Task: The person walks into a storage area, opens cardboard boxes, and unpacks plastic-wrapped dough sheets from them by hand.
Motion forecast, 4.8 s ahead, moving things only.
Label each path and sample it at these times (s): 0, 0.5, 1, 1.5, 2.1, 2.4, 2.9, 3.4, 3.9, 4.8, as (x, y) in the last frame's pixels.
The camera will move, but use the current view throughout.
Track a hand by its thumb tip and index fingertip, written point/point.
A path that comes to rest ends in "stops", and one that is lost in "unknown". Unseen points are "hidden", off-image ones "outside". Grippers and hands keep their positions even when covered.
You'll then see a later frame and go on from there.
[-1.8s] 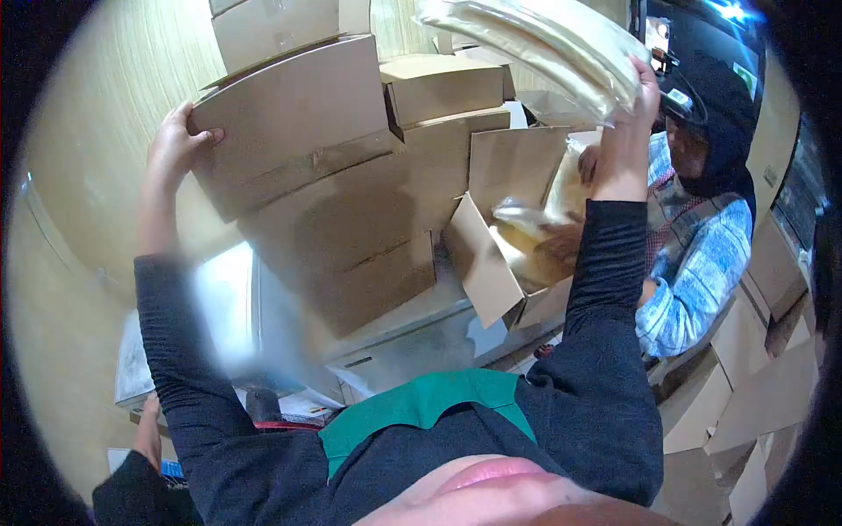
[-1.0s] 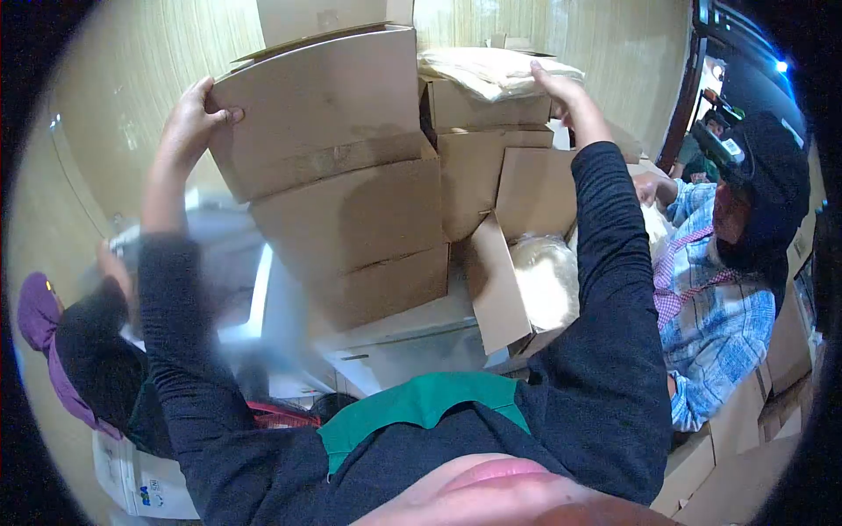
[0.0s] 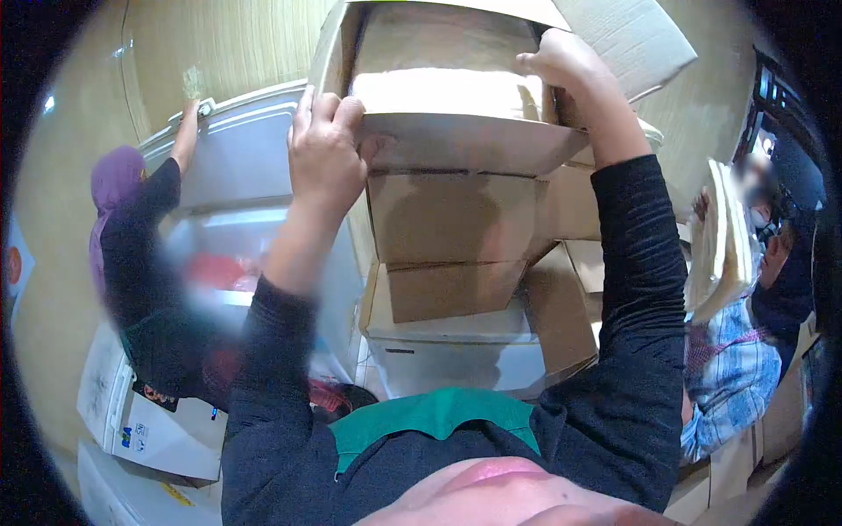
large brown cardboard box: (454, 105) (439, 117) (453, 108) (468, 106) (467, 112) (464, 114) stops
plastic-wrapped pack of rectangular dough sheets: (447, 68) (449, 81) (464, 81) (480, 75) (488, 78) (478, 80) (464, 82) (470, 85) (473, 76) (799, 201)
left hand: (379, 134)/(359, 111) (373, 155)/(354, 135) (374, 151)/(351, 127) (379, 147)/(343, 122) (383, 148)/(347, 122) (385, 146)/(347, 121) (391, 144)/(348, 124) (383, 151)/(353, 125) (388, 149)/(346, 125) (381, 103)/(356, 74)
right hand: (518, 64)/(543, 60) (510, 60)/(535, 78) (522, 12)/(517, 3) (546, 5)/outside outside outside outside/(484, 1) (518, 21)/(497, 23) (497, 8)/(484, 13) (802, 174)/(793, 142)

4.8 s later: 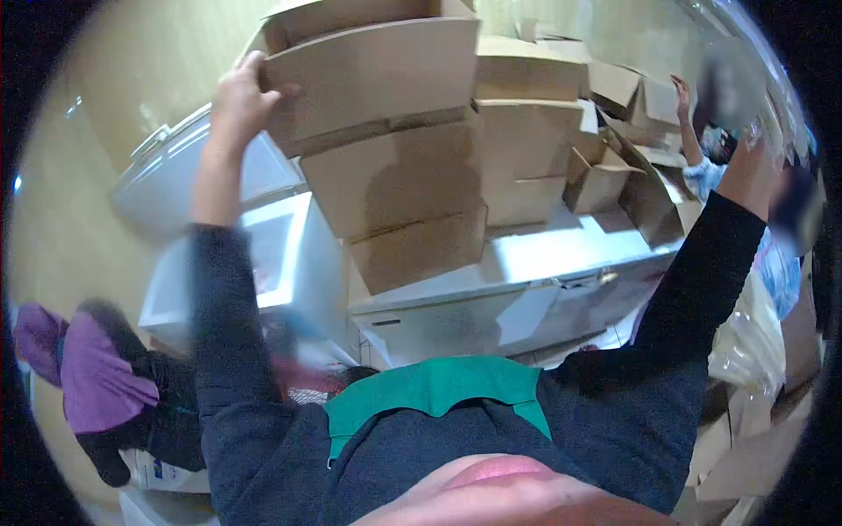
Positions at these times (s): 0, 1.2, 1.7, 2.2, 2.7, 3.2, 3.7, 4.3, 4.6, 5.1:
large brown cardboard box: (371, 79) (368, 79) (352, 74) (346, 84) (333, 55) (335, 85) (334, 87) (348, 85) (343, 82) (360, 77)
plastic-wrapped pack of rectangular dough sheets: (750, 72) (687, 168) (661, 128) (701, 116) hidden hidden hidden hidden hidden hidden
left hand: (292, 87)/(266, 69) (299, 52)/(264, 52) (299, 53)/(256, 45) (267, 40)/(260, 45) (232, 48)/(242, 32) (265, 73)/(239, 44) (291, 58)/(272, 36) (291, 65)/(268, 38) (230, 91)/(222, 99) (289, 27)/(276, 33)

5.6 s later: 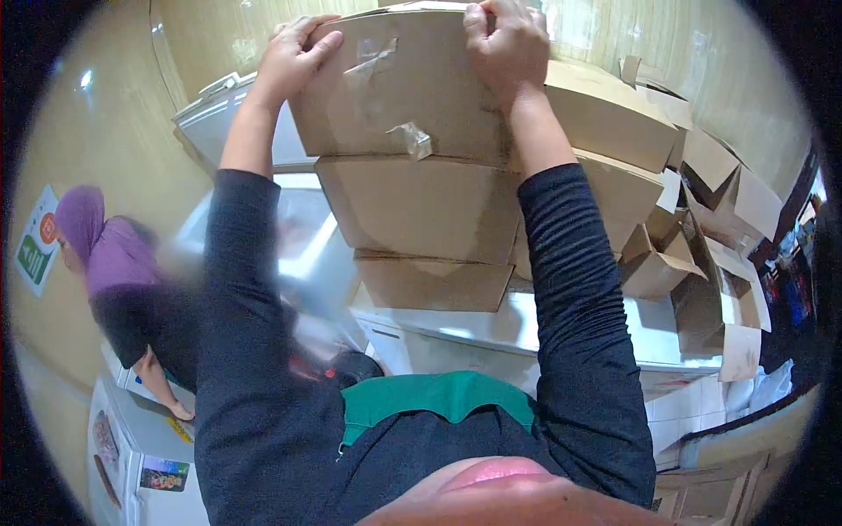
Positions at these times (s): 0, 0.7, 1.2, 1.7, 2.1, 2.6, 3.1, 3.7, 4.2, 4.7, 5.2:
large brown cardboard box: (405, 85) (419, 97) (424, 105) (434, 106) (440, 97) (435, 97) (433, 95) (390, 79) stops
strip of clear packing tape: (384, 99) (384, 99) (369, 116) (433, 133) (510, 273) (498, 293) (577, 484) (448, 426) (393, 397) (381, 408) hidden
left hand: (339, 34)/(331, 21) (362, 58)/(324, 24) (342, 69)/(324, 23) (340, 69)/(319, 21) (340, 70)/(320, 21) (340, 70)/(319, 21) (381, 103)/(356, 29) (425, 395)/(438, 381) (386, 369)/(414, 369) (366, 353)/(371, 360) (359, 346)/(353, 333)
right hand: (478, 4)/(488, 12) (426, 38)/(430, 17) (370, 68)/(366, 46) (473, 110)/(467, 123) (542, 337)/(562, 332) (541, 370)/(534, 372) (600, 444)/(603, 443) (438, 384)/(440, 380) (403, 391)/(401, 385) (408, 414)/(404, 403) (475, 400)/(481, 387)

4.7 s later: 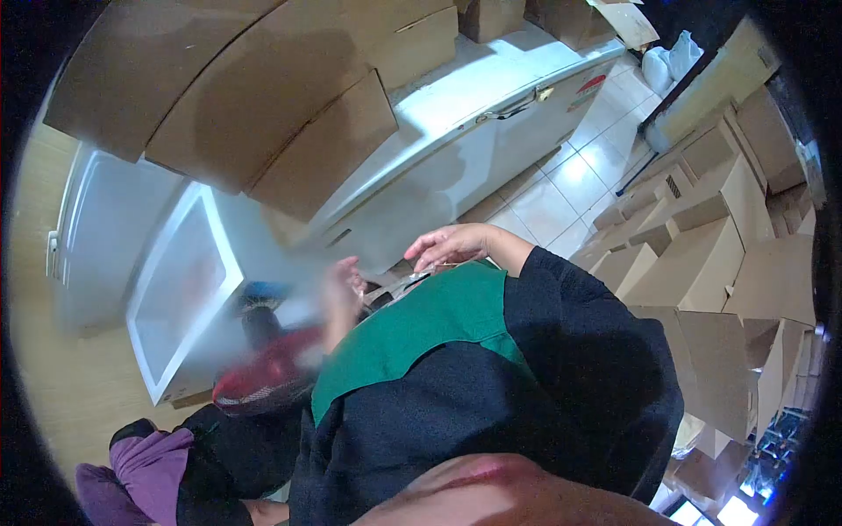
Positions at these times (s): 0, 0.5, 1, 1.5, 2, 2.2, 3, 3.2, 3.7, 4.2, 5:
open cardboard box with flaps: outside outside outside outside outside outside (634, 6) (625, 36) (502, 73) (500, 85) (503, 105)
left hand: (338, 260)/(348, 260) (331, 272)/(316, 270) (355, 248)/(352, 248) (387, 246)/(381, 252) (400, 232)/(394, 238) (407, 219)/(400, 224) (421, 129)/(416, 121) (430, 115)/(431, 103) (480, 127)/(496, 85) (478, 139)/(477, 121) (466, 135)/(421, 101)
right hand: (421, 257)/(408, 257) (455, 197)/(448, 186) (572, 5)/outside outside outside outside unknown

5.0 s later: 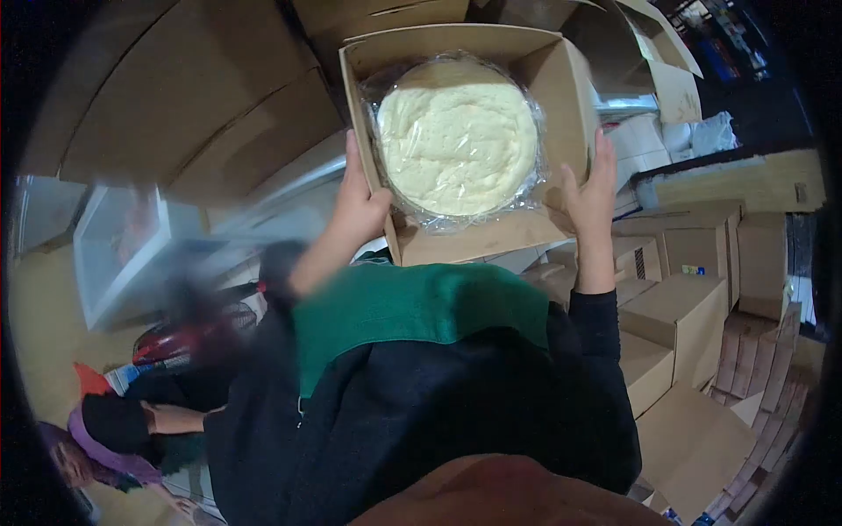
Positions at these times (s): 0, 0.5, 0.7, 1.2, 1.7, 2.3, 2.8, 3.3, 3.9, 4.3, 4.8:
open cardboard box with flaps: (467, 142) (466, 126) (470, 116) (461, 121) (449, 106) (453, 105) (459, 109) (458, 107) (453, 101) (393, 124) (378, 129)
stack of plastic-wrapped round dough bases: (457, 141) (448, 139) (453, 126) (442, 112) (443, 140) (417, 99) (442, 106) (443, 131) (424, 104) (358, 154) (345, 171)
left hand: (390, 186)/(350, 127) (371, 183)/(348, 126) (375, 180)/(354, 122) (373, 191)/(351, 134) (365, 191)/(346, 131) (368, 190)/(349, 131) (369, 194)/(351, 133) (369, 193)/(350, 133) (370, 187)/(350, 128) stops
right hand: (570, 162)/(594, 135) (476, 98)/(501, 77) (490, 97)/(504, 78) (551, 165)/(526, 132) (463, 107)/(486, 86) (493, 143)/(478, 97) (487, 121)/(469, 77) (454, 96)/(472, 98) (458, 124)/(425, 71) (411, 122)/(387, 92) (415, 102)/(416, 102)

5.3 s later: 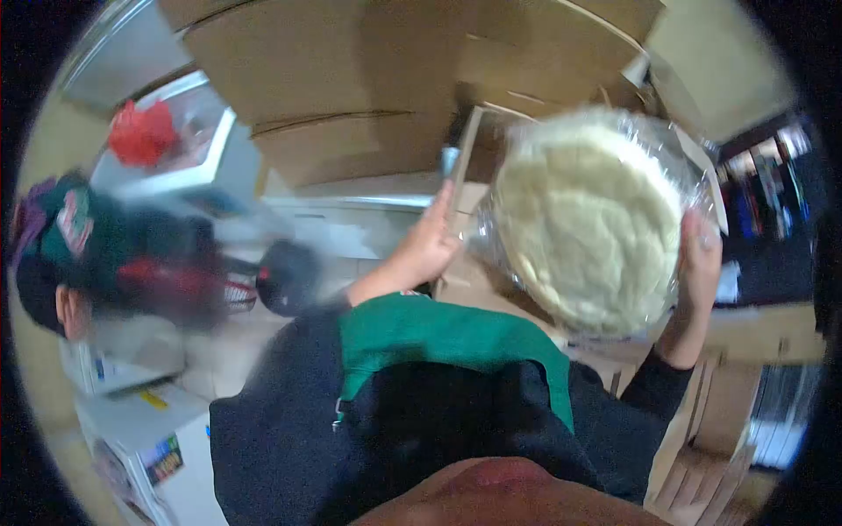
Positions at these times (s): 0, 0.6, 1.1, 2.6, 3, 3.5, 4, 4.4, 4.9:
open cardboard box with flaps: (526, 217) (536, 238) (544, 242) (520, 227) (525, 229) (516, 230) stops
stack of plastic-wrapped round dough bases: (588, 224) (744, 322) (751, 320) (720, 206) (719, 160) (680, 193) (681, 198) (695, 186) (678, 198)
left hand: (451, 237)/(445, 181) (453, 236)/(450, 186) (445, 227)/(445, 192) (423, 237)/(419, 225) (440, 244)/(433, 229) (430, 241)/(421, 228) (425, 242)/(416, 225) (434, 241)/(427, 235) (434, 245)/(421, 224)
right hand: (688, 217)/(677, 210) (808, 348)/(806, 343) (805, 324)/(802, 323) (756, 213)/(757, 211) (761, 179)/(759, 176) (711, 226)/(708, 223) (710, 228)/(708, 233) (736, 206)/(732, 202) (725, 212)/(722, 221)

